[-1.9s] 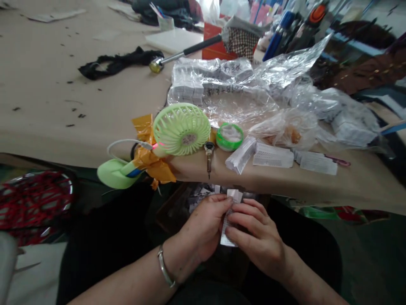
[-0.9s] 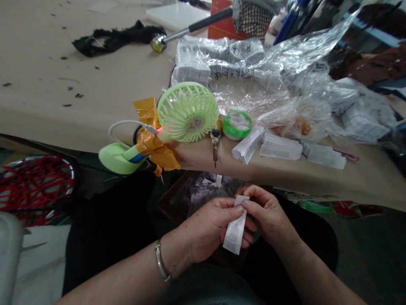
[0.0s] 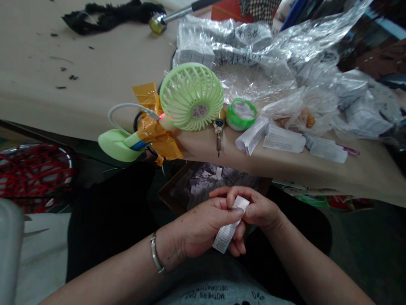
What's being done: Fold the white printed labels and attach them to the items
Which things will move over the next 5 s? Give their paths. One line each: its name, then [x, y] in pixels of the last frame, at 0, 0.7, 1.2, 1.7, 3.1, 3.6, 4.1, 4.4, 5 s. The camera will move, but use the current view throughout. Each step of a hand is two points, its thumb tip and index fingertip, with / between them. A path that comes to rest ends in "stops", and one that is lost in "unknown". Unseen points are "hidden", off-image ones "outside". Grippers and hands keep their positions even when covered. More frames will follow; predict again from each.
white printed label set: [230, 225] [218, 211] [213, 195] [217, 165] [216, 172] hidden hidden hidden hidden
white printed label set: hidden hidden hidden hidden hidden [253, 150] [247, 181] [243, 185] [249, 185]
left hand: [250, 211]/[246, 230] [234, 197]/[234, 210] [223, 187]/[225, 203] [214, 168]/[220, 171] [211, 174]/[217, 174] [228, 184]/[232, 188] [255, 169]/[257, 173] [251, 173]/[252, 175] [264, 171]/[263, 173]
right hand: [246, 218]/[232, 208] [232, 196]/[227, 178] [221, 181]/[222, 184] [222, 166]/[220, 169] [244, 172]/[239, 162] [260, 161]/[253, 157] [267, 174]/[266, 157] [271, 161]/[270, 150] [254, 193]/[246, 194]

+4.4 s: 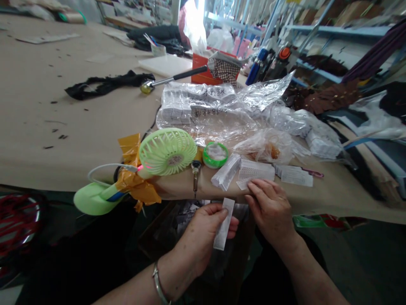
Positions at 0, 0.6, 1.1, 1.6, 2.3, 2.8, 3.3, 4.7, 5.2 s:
white printed label set: [224, 224] [227, 225] [225, 230] [224, 234] [212, 234] [210, 237] [210, 252] [200, 265] [199, 263]
left hand: [230, 210]/[232, 212] [238, 210]/[239, 211] [233, 212]/[234, 214] [232, 216]/[233, 218] [221, 220]/[221, 222] [220, 217]/[219, 223] [223, 235]/[228, 242] [216, 248]/[220, 256] [215, 246]/[218, 254]
right hand: [248, 195]/[246, 184] [233, 233]/[225, 236] [255, 219]/[255, 202] [292, 201]/[288, 192] [220, 247]/[211, 251] [219, 248]/[210, 240] [217, 223]/[220, 229] [209, 248]/[203, 227] [207, 245]/[200, 230]

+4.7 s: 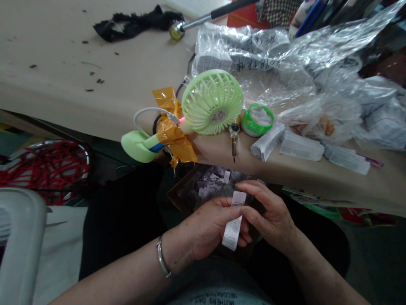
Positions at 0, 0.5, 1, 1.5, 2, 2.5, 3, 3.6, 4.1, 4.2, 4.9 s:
white printed label set: [234, 221] [232, 219] [231, 215] [231, 187] [232, 170] [233, 166] [233, 167] hidden hidden hidden hidden
white printed label set: hidden hidden hidden hidden hidden hidden hidden [267, 153] [261, 186] [255, 192] [249, 203]
left hand: [252, 210]/[254, 218] [249, 209]/[251, 216] [244, 203]/[247, 212] [239, 192]/[242, 204] [230, 170]/[234, 179] [229, 166]/[234, 176] [230, 168]/[234, 179] [231, 186]/[236, 189] [268, 173]/[269, 177] [265, 174]/[267, 177] [260, 187]/[261, 190]
right hand: [243, 209]/[238, 190] [240, 206]/[234, 192] [240, 194]/[240, 196] [237, 183]/[238, 189] [236, 170]/[236, 176] [238, 165]/[236, 170] [238, 170]/[235, 172] [268, 166]/[266, 154] [274, 197]/[269, 188] [279, 182]/[284, 164] [287, 165]/[287, 153]

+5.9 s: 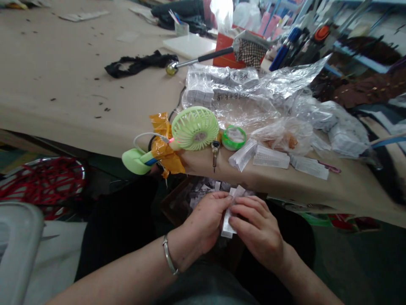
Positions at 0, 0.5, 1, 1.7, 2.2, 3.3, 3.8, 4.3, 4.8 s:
white printed label set: [229, 215] [222, 210] [216, 216] [221, 220] [219, 221] [216, 214] [217, 221] [217, 228] [219, 238]
left hand: [241, 202]/[242, 201] [233, 199]/[230, 201] [223, 198]/[224, 202] [232, 206]/[228, 206] [229, 205]/[228, 206] [224, 200]/[223, 201] [224, 202]/[230, 208] [232, 214]/[232, 222] [236, 226]/[235, 237]
right hand: [240, 222]/[231, 223] [230, 222]/[221, 220] [232, 158]/[236, 136] [295, 185]/[304, 171] [304, 187]/[302, 180] [220, 221]/[213, 222] [231, 205]/[231, 200] [227, 211]/[223, 202] [231, 231]/[224, 221]

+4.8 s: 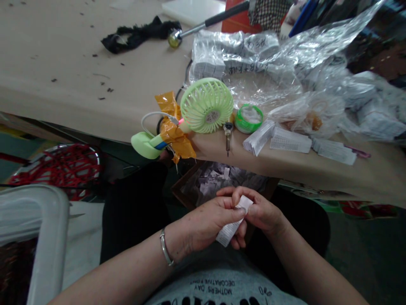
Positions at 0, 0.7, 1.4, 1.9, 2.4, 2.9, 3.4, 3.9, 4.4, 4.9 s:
white printed label set: [233, 221] [225, 210] [223, 182] [226, 164] [226, 159] [226, 157] hidden hidden hidden hidden
white printed label set: hidden hidden hidden hidden hidden hidden [259, 141] [254, 174] [245, 183] [251, 182]
left hand: [252, 211]/[249, 221] [239, 198]/[242, 207] [229, 184]/[233, 192] [222, 164]/[228, 169] [222, 159]/[227, 164] [222, 157]/[227, 162] [218, 175]/[222, 169] [255, 164]/[260, 172] [253, 172]/[253, 173] [264, 171]/[264, 172]
right hand: [247, 215]/[237, 206] [234, 201]/[230, 181] [229, 177]/[229, 181] [230, 164]/[228, 168] [230, 160]/[229, 163] [230, 158]/[229, 162] [257, 161]/[257, 147] [264, 184]/[254, 181] [273, 160]/[275, 146] [265, 186]/[258, 188]

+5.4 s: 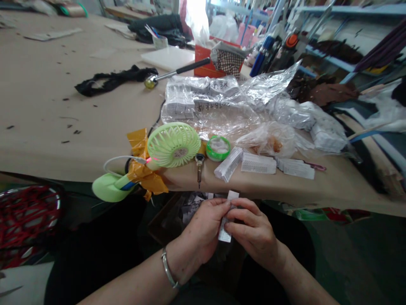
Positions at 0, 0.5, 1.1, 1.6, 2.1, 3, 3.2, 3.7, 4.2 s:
white printed label set: [227, 217] [227, 219] [218, 223] [212, 221] [215, 226] [212, 255] [210, 247] [206, 242] [202, 238]
left hand: [238, 205]/[238, 206] [232, 205]/[235, 208] [232, 209]/[232, 209] [220, 208]/[219, 212] [222, 211]/[226, 216] [229, 243]/[232, 254] [227, 233]/[225, 249] [220, 228]/[223, 237] [214, 224]/[216, 236]
right hand: [232, 228]/[225, 230] [277, 188]/[286, 172] [232, 227]/[223, 228] [219, 233]/[209, 234] [228, 214]/[228, 206] [225, 250]/[216, 240] [217, 238]/[208, 223] [215, 227]/[208, 211] [213, 216]/[213, 215]

